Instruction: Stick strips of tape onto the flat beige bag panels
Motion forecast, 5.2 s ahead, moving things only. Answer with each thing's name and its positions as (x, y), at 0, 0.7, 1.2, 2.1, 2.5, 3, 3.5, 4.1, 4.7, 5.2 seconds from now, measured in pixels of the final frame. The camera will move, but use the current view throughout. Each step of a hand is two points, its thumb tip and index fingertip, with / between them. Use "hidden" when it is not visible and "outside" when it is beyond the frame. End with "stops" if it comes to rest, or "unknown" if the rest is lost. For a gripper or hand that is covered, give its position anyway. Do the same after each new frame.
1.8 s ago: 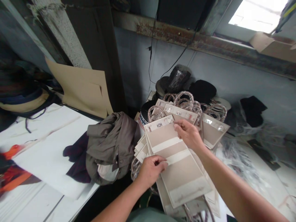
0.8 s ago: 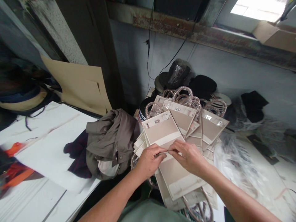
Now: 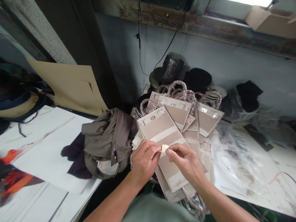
strip of cream tape: (164, 148) (165, 153) (157, 154) (158, 151) (154, 145) (158, 150) (158, 149) (157, 150) (149, 147) (154, 155)
left hand: (160, 150)/(161, 151) (164, 154)/(163, 160) unknown
right hand: (167, 151)/(169, 157) (165, 157)/(166, 164) (164, 159)/(167, 167) (162, 151)/(161, 151) (158, 129)/(157, 132) (151, 118)/(152, 119) (154, 113)/(154, 113) (160, 116)/(160, 114) (152, 146)/(153, 148) (145, 125)/(146, 128)

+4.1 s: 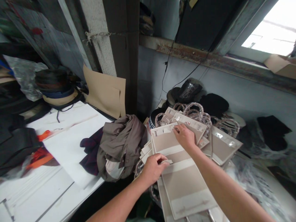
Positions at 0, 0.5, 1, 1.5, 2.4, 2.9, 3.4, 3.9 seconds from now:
strip of cream tape: (167, 162) (161, 156) (164, 166) (162, 164) (153, 147) (154, 146) (156, 151) (160, 158)
left hand: (168, 163)/(168, 162) (160, 158)/(162, 160) (166, 168)/(166, 170) (164, 165)/(165, 166) (155, 150)/(156, 151) (155, 150)/(156, 151) (157, 151)/(158, 152) (162, 160)/(163, 160)
right hand: (175, 130)/(175, 129) (165, 156)/(165, 158) (160, 135)/(160, 138) (156, 132)/(157, 135) (153, 141)/(154, 142) (154, 144)/(156, 146) (155, 137)/(155, 139) (153, 134)/(154, 135)

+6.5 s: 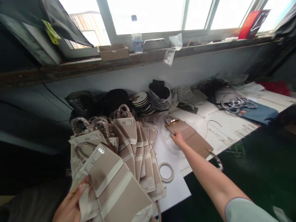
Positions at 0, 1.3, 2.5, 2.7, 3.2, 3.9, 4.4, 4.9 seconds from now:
beige bag panel with handles: (192, 139) (174, 144) stops
strip of cream tape: (84, 196) (78, 219) (96, 208) (90, 205) (87, 209) (96, 214) (81, 219) (81, 221)
left hand: (87, 185)/(87, 180) outside (93, 214)/(97, 200) (90, 214)/(93, 206) (84, 217)/(89, 218) (98, 215)/(99, 214) (82, 220)/(86, 219) (87, 220)/outside
right hand: (173, 134)/(173, 130) (81, 216)/(83, 219) (85, 167)/(90, 163) (74, 204)/(79, 201) (90, 192)/(93, 194) (85, 175)/(85, 169) (74, 192)/(77, 186) (82, 216)/(85, 218)

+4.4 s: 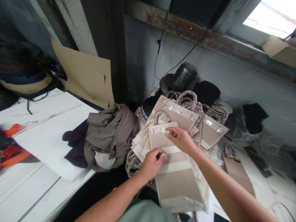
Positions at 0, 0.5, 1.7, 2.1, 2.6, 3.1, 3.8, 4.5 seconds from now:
strip of cream tape: (164, 155) (164, 157) (157, 146) (160, 163) (160, 158) (181, 154) (170, 145) (166, 146)
left hand: (165, 157)/(166, 159) (166, 160)/(164, 162) (155, 150)/(158, 152) (164, 163)/(163, 166) (157, 160)/(163, 158) (181, 159)/(182, 155) (173, 149)/(172, 151) (167, 147)/(171, 148)
right hand: (167, 135)/(166, 132) (169, 156)/(169, 159) (163, 143)/(162, 146) (153, 129)/(153, 131) (156, 128)/(155, 125) (188, 157)/(185, 155) (197, 120)/(194, 123) (193, 113)/(197, 110)

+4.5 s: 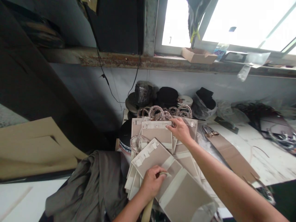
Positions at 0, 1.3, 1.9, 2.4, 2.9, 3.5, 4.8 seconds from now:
strip of cream tape: (163, 174) (156, 157) (157, 164) (158, 164) (153, 161) (153, 156) (151, 162)
left hand: (164, 175)/(168, 173) (154, 161)/(158, 163) (156, 169)/(161, 163) (156, 168)/(161, 161) (155, 161)/(149, 169) (151, 158)/(154, 160) (151, 163)/(151, 157)
right hand: (168, 125)/(170, 120) (161, 152)/(162, 157) (155, 125)/(156, 126) (158, 122)/(158, 121) (154, 143)/(153, 140) (158, 154)/(158, 156) (147, 128)/(147, 126)

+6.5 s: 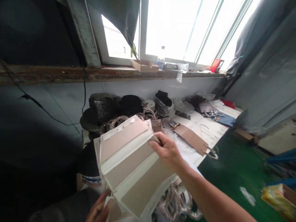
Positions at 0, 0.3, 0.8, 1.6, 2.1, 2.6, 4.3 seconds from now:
pair of beige bag panels with handles: (134, 166) (215, 130) (195, 137) (192, 137) stops
strip of cream tape: hidden hidden hidden (138, 176) (133, 187) (140, 180) hidden
right hand: (152, 142)/(152, 142) (222, 112)/(223, 106) (183, 135)/(179, 134) (161, 156)/(157, 153) (136, 185)/(135, 187) (144, 179)/(143, 182) unknown

